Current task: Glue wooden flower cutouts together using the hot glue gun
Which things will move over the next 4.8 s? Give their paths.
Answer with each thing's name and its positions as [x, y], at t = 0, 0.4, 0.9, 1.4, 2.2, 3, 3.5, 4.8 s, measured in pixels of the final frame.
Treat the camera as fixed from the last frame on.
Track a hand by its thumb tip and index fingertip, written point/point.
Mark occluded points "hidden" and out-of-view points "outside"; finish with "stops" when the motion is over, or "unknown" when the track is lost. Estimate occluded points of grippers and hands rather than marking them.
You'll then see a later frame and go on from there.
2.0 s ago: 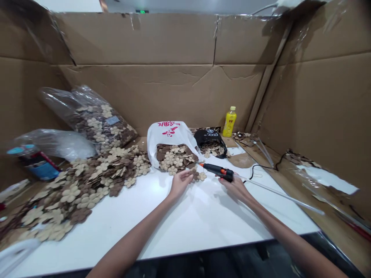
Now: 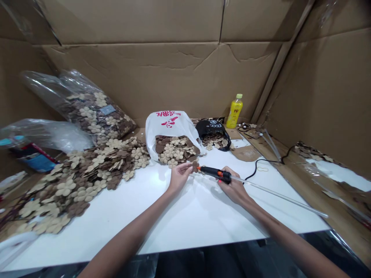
black hot glue gun: [219, 175] [257, 173] [276, 180] [278, 184] stops
brown wooden flower cutout: hidden hidden hidden hidden hidden [207, 145] [207, 161] [196, 165]
right hand: [220, 181]/[222, 180] [265, 181]/[261, 172] [296, 184]/[285, 176] [199, 155]/[202, 152] [214, 159]/[213, 159] [207, 150]/[207, 148] [210, 159]/[208, 159] [197, 167]/[198, 165]

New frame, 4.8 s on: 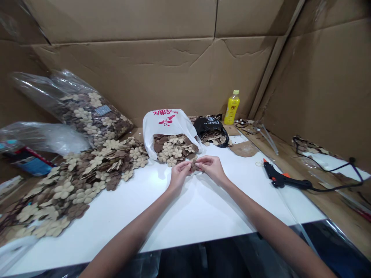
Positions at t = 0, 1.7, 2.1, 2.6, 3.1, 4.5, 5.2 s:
black hot glue gun: [276, 177] [276, 177] [276, 177] [275, 177] [275, 177] [221, 173] [255, 180]
brown wooden flower cutout: [194, 166] [108, 138] hidden hidden hidden hidden hidden
brown wooden flower cutout: [195, 163] [108, 137] hidden hidden hidden hidden hidden
brown wooden flower cutout: hidden hidden hidden hidden [174, 155] [193, 168] [193, 165]
left hand: [192, 165]/[193, 164] [203, 180]/[203, 174] [195, 172]/[197, 171] [178, 157]/[181, 153] [173, 151]/[174, 157] [193, 167]/[192, 163] [192, 164]/[189, 162]
right hand: [196, 165]/[196, 162] [104, 143]/[107, 138] [217, 170]/[214, 171] [301, 187]/[292, 182] [290, 184]/[281, 175] [220, 180]/[222, 181] [278, 187]/[262, 175]

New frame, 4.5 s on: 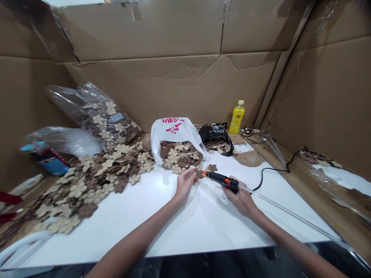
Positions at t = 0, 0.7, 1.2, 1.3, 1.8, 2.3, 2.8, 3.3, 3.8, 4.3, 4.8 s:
black hot glue gun: [225, 181] [261, 190] [263, 190] [264, 189] [264, 189] [264, 189] [264, 189] [264, 189] [264, 189] [262, 186] [228, 181]
thin rubber band: [265, 174] [265, 174] [265, 174] [265, 174] [253, 163] [243, 153] [264, 140] hidden hidden hidden hidden
right hand: [225, 188]/[226, 190] [285, 200]/[268, 186] [283, 195]/[266, 179] [269, 188]/[257, 177] [249, 177]/[246, 180] [244, 152]/[243, 154] [264, 134]/[269, 138] [259, 126]/[256, 124] [301, 195]/[274, 179] [280, 193]/[263, 181] [232, 188]/[232, 187]

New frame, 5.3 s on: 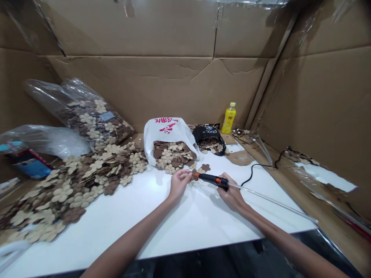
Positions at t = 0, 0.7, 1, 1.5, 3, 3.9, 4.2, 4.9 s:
black hot glue gun: [216, 181] [216, 180] [217, 180] [218, 181] [266, 186] stops
right hand: [221, 189]/[221, 186] [221, 188]/[223, 186] [221, 188]/[223, 186] [221, 188]/[222, 186] [203, 150]/[203, 154] [194, 171]/[196, 169] stops

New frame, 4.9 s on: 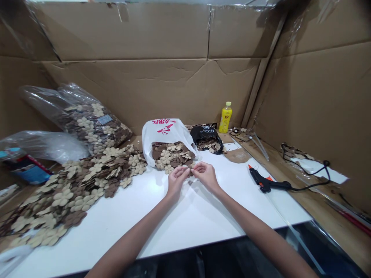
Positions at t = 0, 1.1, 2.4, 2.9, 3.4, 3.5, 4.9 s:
brown wooden flower cutout: [191, 169] [192, 171] [198, 167] [195, 168] [194, 168] [194, 168] [198, 161]
brown wooden flower cutout: [191, 168] [193, 170] [199, 166] [195, 167] [194, 167] [194, 167] [198, 159]
left hand: [189, 171]/[186, 169] [190, 171]/[186, 168] outside/[247, 273] [265, 265]/[259, 269] outside/[258, 268] [271, 258]/[260, 254] [194, 163]/[196, 164]
right hand: [191, 171]/[193, 171] [192, 167]/[190, 172] [197, 165]/[197, 166] [196, 169]/[195, 165] [195, 169]/[195, 165] [195, 169]/[195, 167] [202, 164]/[196, 160]

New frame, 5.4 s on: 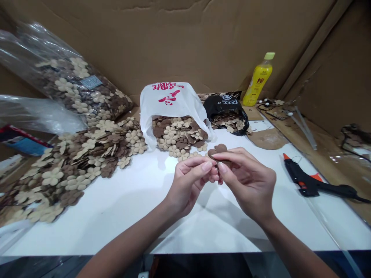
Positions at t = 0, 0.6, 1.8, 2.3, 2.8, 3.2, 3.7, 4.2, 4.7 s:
brown wooden flower cutout: [218, 156] [219, 157] [220, 157] [204, 153] [205, 159] [207, 155] [202, 151] hidden hidden
brown wooden flower cutout: [219, 154] [220, 156] [220, 156] [205, 151] [205, 158] [207, 154] [202, 150] hidden hidden
left hand: [213, 165]/[215, 167] [215, 172]/[213, 177] [196, 150]/[189, 174] [201, 150]/[198, 160] [203, 158]/[199, 168] [201, 157]/[199, 158] [192, 158]/[197, 168] unknown
right hand: [221, 167]/[214, 156] [226, 169]/[217, 158] [229, 159]/[218, 153] [211, 157]/[210, 151] [205, 158]/[207, 161] [213, 149]/[209, 161] [199, 150]/[202, 154] [72, 150]/[72, 121] [208, 155]/[208, 154]

